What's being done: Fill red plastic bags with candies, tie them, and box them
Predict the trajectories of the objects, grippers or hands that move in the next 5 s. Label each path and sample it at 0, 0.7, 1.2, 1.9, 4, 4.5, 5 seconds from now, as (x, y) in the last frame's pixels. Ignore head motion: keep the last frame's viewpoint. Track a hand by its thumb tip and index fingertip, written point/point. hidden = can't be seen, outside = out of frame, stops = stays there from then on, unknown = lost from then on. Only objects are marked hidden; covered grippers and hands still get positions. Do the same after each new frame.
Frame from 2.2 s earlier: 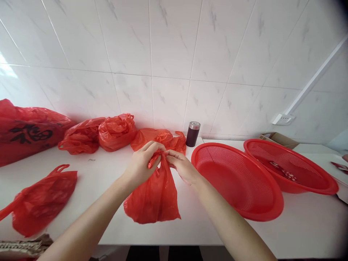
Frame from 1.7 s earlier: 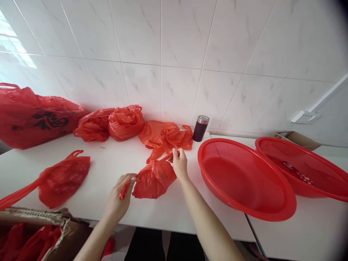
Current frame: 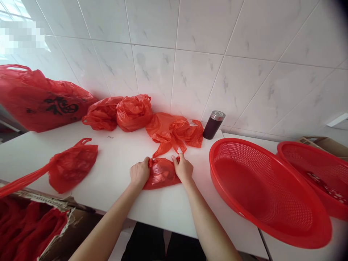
red plastic bag of candies: (162, 173) (162, 176) (160, 177) (160, 173) (87, 160) stops
red plastic colander basket: (266, 190) (266, 190) (266, 190) (266, 190) (266, 188) (302, 188) (340, 187)
red plastic colander basket: (318, 176) (318, 176) (318, 176) (318, 176) outside (308, 163) (241, 175)
left hand: (148, 163)/(149, 164) (154, 159)/(157, 163) (149, 160)/(151, 163) (141, 160)/(141, 161) (226, 185)/(219, 176) (255, 200)/(251, 187) (178, 152)/(176, 146)
right hand: (173, 157)/(177, 159) (169, 165)/(173, 165) (169, 162)/(176, 168) (184, 153)/(182, 160) outside outside (279, 225)/(280, 213)

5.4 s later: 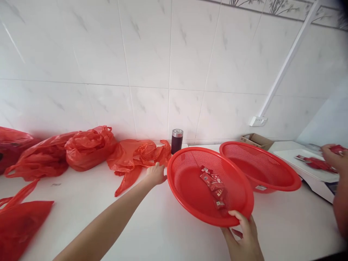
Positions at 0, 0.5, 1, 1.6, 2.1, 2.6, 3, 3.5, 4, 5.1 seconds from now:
red plastic colander basket: (210, 186) (208, 175) stops
red plastic bag: (154, 154) (151, 152) (156, 234) outside outside (126, 259) (139, 252) (148, 239) outside (151, 236)
left hand: (167, 175)/(164, 170) (163, 152)/(161, 153) (123, 224)/(120, 230) (110, 259)/(112, 258) (110, 223)/(112, 222) unknown
right hand: (223, 219)/(230, 211) (215, 230)/(224, 219) (192, 231)/(182, 222) outside outside outside (170, 220)/(182, 197) (159, 233)/(163, 209) (147, 251)/(141, 236) (182, 256)/outside

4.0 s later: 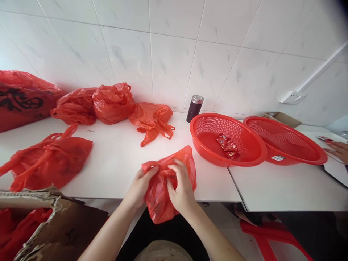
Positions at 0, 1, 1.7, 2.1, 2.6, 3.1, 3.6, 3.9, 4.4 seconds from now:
red plastic bag: (169, 183) (172, 173) (175, 188) (177, 196) (176, 180) (178, 175) stops
handful of red wrapped candies: (227, 144) (227, 144) (226, 145) (221, 143) (218, 128) (168, 165) (170, 163) stops
handful of red wrapped candies: hidden hidden hidden hidden (222, 146) (222, 146) (205, 141) (227, 153) (217, 138)
left hand: (159, 168)/(160, 167) (147, 169)/(151, 158) (150, 178)/(154, 169) (154, 174)/(157, 162) (157, 168)/(153, 152) (162, 164)/(157, 148) (158, 172)/(157, 152) (155, 175)/(153, 155) (155, 171)/(151, 153)
right hand: (172, 178)/(167, 168) (196, 187)/(189, 190) (234, 157)/(217, 136) (220, 151)/(212, 137) (215, 134)/(214, 130) (179, 169)/(167, 168) (205, 146)/(200, 137) (214, 154)/(216, 155) (211, 144)/(213, 141)

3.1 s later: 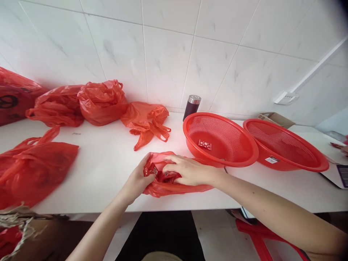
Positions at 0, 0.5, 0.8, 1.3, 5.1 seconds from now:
handful of red wrapped candies: (205, 145) (203, 143) (224, 155) (214, 140) (177, 176)
left hand: (156, 173)/(151, 153) (152, 182)/(151, 159) (149, 185)/(146, 162) (149, 181)/(144, 160) unknown
right hand: (176, 177)/(162, 177) (202, 149)/(198, 140) (211, 158)/(214, 158) (209, 148)/(212, 144) unknown

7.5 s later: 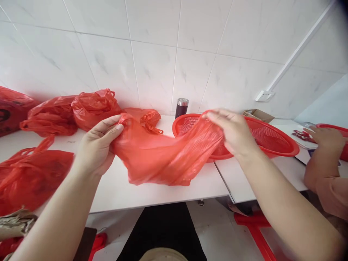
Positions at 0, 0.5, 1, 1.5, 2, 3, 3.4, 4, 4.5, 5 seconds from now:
red plastic bag: (163, 156) (167, 160) (157, 167) (148, 155) (146, 173) (139, 178) (144, 170) (151, 174) (153, 172) (151, 174)
left hand: (125, 128)/(123, 119) (136, 147)/(136, 151) (105, 108)/(110, 111) (161, 130)/(160, 129) (160, 136)/(158, 146) (110, 160)/(114, 169) (137, 164)/(131, 159) (134, 174)/(134, 161) (149, 169)/(150, 160) (148, 168)/(148, 159)
right hand: (201, 122)/(195, 126) (207, 107)/(202, 117) (185, 102)/(188, 113) (137, 102)/(143, 108) (164, 138)/(163, 138) (197, 161)/(201, 170) (159, 161)/(160, 161) (175, 168)/(174, 170) (157, 149)/(164, 149) (153, 153)/(154, 147)

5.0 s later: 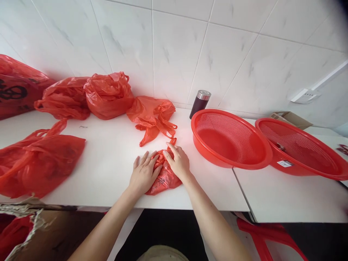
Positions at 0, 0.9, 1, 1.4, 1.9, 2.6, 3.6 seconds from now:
red plastic bag: (163, 174) (161, 169) (159, 171) (156, 184) (174, 170) (88, 154) (81, 150)
red plastic bag: (158, 120) (158, 120) (158, 120) (158, 120) (158, 120) (158, 120) (155, 180)
left hand: (160, 165)/(160, 155) (143, 191)/(151, 184) (134, 180)/(138, 172) (120, 162)/(119, 152) (168, 163)/(171, 156) (93, 139)/(91, 134) (158, 124)/(157, 121)
right hand: (167, 150)/(168, 144) (174, 132)/(176, 128) (172, 133)/(175, 128) (168, 171)/(167, 167) (178, 158)/(174, 154) (180, 167)/(178, 166) (187, 217)/(180, 213)

